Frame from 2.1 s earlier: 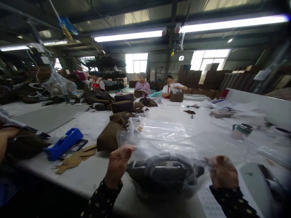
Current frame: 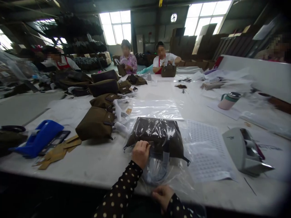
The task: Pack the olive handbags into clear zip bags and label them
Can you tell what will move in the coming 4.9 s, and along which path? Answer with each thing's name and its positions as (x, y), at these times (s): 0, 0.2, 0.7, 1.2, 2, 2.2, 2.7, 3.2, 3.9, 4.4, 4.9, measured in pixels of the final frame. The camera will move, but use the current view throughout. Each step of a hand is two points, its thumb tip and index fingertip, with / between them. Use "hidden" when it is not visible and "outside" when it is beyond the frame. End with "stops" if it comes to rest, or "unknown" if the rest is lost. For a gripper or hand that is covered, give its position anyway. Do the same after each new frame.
olive handbag: (157, 137) (158, 137) (156, 133) (158, 132) (155, 134) (153, 135) (152, 137) (148, 138) (155, 140) (153, 144) (149, 147)
clear zip bag: (158, 153) (160, 156) (157, 146) (157, 145) (156, 147) (154, 149) (157, 153) (154, 152) (161, 158) (154, 152) (151, 153)
left hand: (150, 146)/(150, 145) (154, 154)/(154, 144) (155, 152)/(154, 141) (155, 152)/(152, 140) (152, 151)/(151, 140) (151, 151)/(150, 141) (149, 153)/(146, 142) (148, 154)/(142, 142) (157, 196)/(160, 195) (140, 182)/(142, 170) (151, 171)/(149, 158)
right hand: (154, 194)/(152, 197) (155, 204)/(150, 200) (286, 154)/(273, 160) (266, 167)/(267, 176) (271, 171)/(282, 173) (275, 178)/(286, 177) (175, 151)/(178, 142) (153, 137)/(153, 126) (191, 171)/(187, 167) (172, 163)/(176, 157) (156, 154)/(161, 156)

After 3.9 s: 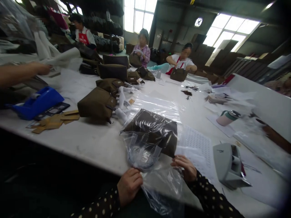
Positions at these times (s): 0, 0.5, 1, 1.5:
olive handbag: (151, 132) (150, 135) (146, 137) (147, 140)
clear zip bag: (152, 150) (148, 143) (145, 143) (146, 146)
left hand: (141, 181)/(144, 182) (130, 165)/(133, 155) (140, 159)/(141, 147) (141, 159)/(141, 146)
right hand: (177, 167)/(175, 163) (162, 156)/(168, 152) (152, 144)/(155, 146) (146, 135)/(151, 128)

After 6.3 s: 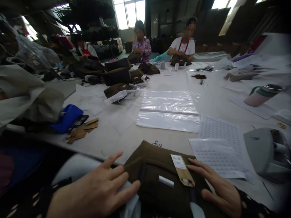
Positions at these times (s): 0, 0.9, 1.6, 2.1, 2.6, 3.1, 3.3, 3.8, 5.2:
olive handbag: (161, 180) (166, 181) (167, 170) (166, 154) (164, 144) (161, 143) (161, 143) (164, 143) (161, 137)
left hand: (122, 187)/(142, 185) (165, 165)/(161, 143) (148, 147)/(143, 136) (145, 158)/(138, 139) (160, 137)/(159, 122) (163, 134)/(164, 122) (175, 128)/(173, 120) (165, 104)/(164, 109) (156, 116)/(154, 117)
right hand: (201, 193)/(188, 169) (190, 169)/(182, 165) (192, 162)/(194, 152) (185, 159)/(193, 140) (176, 141)/(180, 127) (168, 139)/(173, 125) (169, 139)/(184, 126) (185, 143)/(194, 132) (176, 127)/(176, 123)

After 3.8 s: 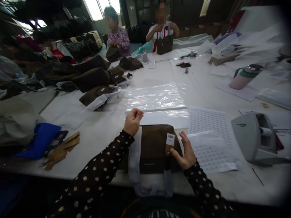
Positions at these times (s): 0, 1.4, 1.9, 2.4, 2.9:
olive handbag: (154, 148) (150, 142) stops
clear zip bag: (159, 117) (156, 121) (155, 122) (155, 120) (154, 120)
left hand: (143, 110)/(143, 115) (142, 118)/(140, 119) (142, 113)/(140, 117) (138, 123)/(137, 114) (129, 114)/(129, 113)
right hand: (172, 148)/(180, 134) (165, 126)/(164, 122) (165, 118)/(165, 118) (167, 105)/(168, 109) (170, 111)/(172, 112)

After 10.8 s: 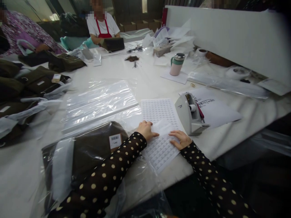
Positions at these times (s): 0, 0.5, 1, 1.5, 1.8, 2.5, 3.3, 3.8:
sheet of white labels: (161, 147) (162, 146) (161, 146) (159, 144) (160, 143) (161, 140) (162, 142) (138, 165)
small white label sticker: hidden hidden hidden hidden hidden hidden (174, 133) (134, 134)
left hand: (159, 137)/(152, 127) (162, 138)/(163, 135) (162, 135)/(168, 133) (164, 133)/(170, 130) (165, 131)/(170, 128) (162, 128)/(168, 122) (162, 126)/(165, 123) (70, 184)/(79, 172)
right hand: (171, 140)/(169, 135) (176, 138)/(173, 134) (173, 139)/(171, 136) (171, 136)/(174, 138) (171, 134)/(169, 132) (176, 134)/(173, 135) (176, 133)/(177, 134) (132, 136)/(139, 136)

